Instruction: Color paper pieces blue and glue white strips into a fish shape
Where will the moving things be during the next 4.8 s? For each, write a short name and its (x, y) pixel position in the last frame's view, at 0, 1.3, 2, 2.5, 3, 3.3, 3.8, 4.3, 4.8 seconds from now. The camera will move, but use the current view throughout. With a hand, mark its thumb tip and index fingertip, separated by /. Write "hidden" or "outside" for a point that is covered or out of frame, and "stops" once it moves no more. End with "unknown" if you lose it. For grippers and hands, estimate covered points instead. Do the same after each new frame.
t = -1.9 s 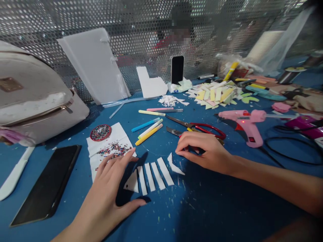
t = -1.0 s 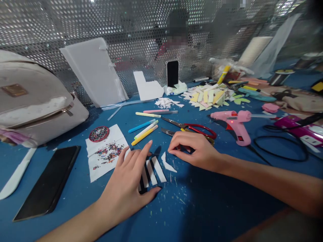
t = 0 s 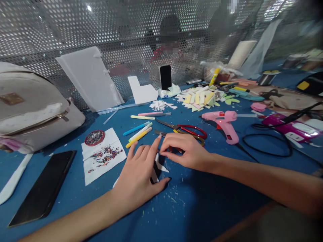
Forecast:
left hand: (167, 177)/(162, 138) (171, 174)/(165, 136) (116, 176)/(119, 178) (111, 181)/(115, 179) (112, 177)/(115, 178) (112, 176)/(117, 171) (112, 171)/(118, 164) (112, 170)/(118, 166) (111, 172)/(116, 173)
right hand: (163, 153)/(163, 155) (163, 153)/(164, 156) (161, 156)/(162, 158) (158, 161)/(158, 163) (158, 160)/(158, 161) (159, 159)/(158, 160) (159, 166)/(158, 167) (160, 166)/(159, 168) (160, 162)/(160, 163)

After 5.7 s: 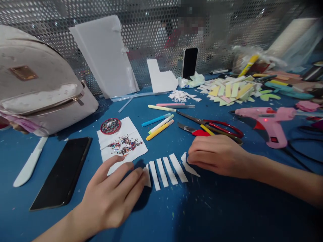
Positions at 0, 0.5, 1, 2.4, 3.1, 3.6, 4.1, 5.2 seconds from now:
pink hot glue gun: (267, 119) (267, 119) (267, 119) (267, 119) (267, 119) (267, 119) (267, 119) (186, 155)
left hand: (139, 180)/(146, 176) (137, 191)/(147, 177) (135, 188)/(147, 178) (132, 197)/(146, 182) (135, 200)/(146, 182) (134, 194)/(146, 180) (135, 192)/(146, 180) (134, 191)/(144, 179)
right hand: (193, 162)/(192, 163) (193, 162)/(192, 163) (194, 161)/(194, 163) (196, 161)/(195, 164) (194, 161)/(194, 163) (205, 158)/(195, 154) (313, 134)/(312, 126) (189, 175)/(203, 180)

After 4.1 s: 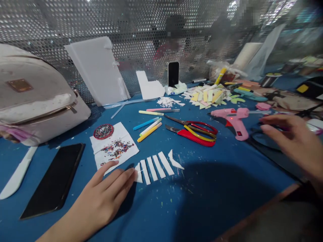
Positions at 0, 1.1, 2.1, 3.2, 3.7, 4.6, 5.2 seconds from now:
pink hot glue gun: (234, 118) (169, 149) (162, 148) (162, 147) (162, 149) (160, 147) (162, 147)
right hand: (261, 127)/(261, 121) (172, 164)/(184, 168) (165, 163)/(184, 164) (163, 162)/(185, 162) (164, 164)/(187, 164) (160, 160)/(183, 162) (163, 161)/(187, 165)

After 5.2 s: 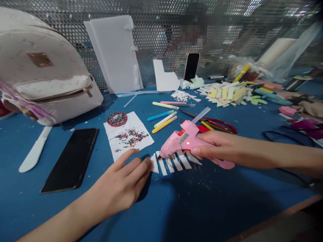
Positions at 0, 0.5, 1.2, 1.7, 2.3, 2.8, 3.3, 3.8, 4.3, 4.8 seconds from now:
pink hot glue gun: (188, 139) (190, 140) (187, 139) (183, 137) (182, 133) (194, 141) (193, 141) stops
right hand: (190, 154)/(213, 160) (192, 157)/(211, 162) (189, 156)/(206, 161) (183, 149)/(203, 156) (182, 143)/(192, 153) (195, 149)/(202, 162) (194, 152)/(212, 160) (194, 150)/(215, 156) stops

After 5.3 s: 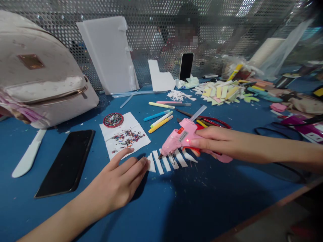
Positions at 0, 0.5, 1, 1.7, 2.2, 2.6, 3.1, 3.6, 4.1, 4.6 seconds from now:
pink hot glue gun: (189, 137) (189, 138) (189, 137) (187, 141) (184, 139) (191, 138) (200, 134) (202, 132) (201, 133) (207, 134)
left hand: (142, 173)/(151, 164) (142, 173)/(150, 164) (142, 173)/(150, 164) (143, 173)/(150, 163) (143, 172)/(150, 164) (142, 174)/(151, 164) (141, 174)/(150, 165) (141, 174)/(151, 163) (139, 172)/(152, 162) (141, 146)/(153, 140)
right hand: (188, 146)/(207, 154) (187, 146)/(203, 158) (187, 141)/(195, 156) (190, 151)/(202, 159) (184, 149)/(206, 154) (191, 146)/(202, 156) (201, 140)/(215, 155) (201, 137)/(216, 154) (201, 138)/(219, 155) (211, 140)/(217, 158)

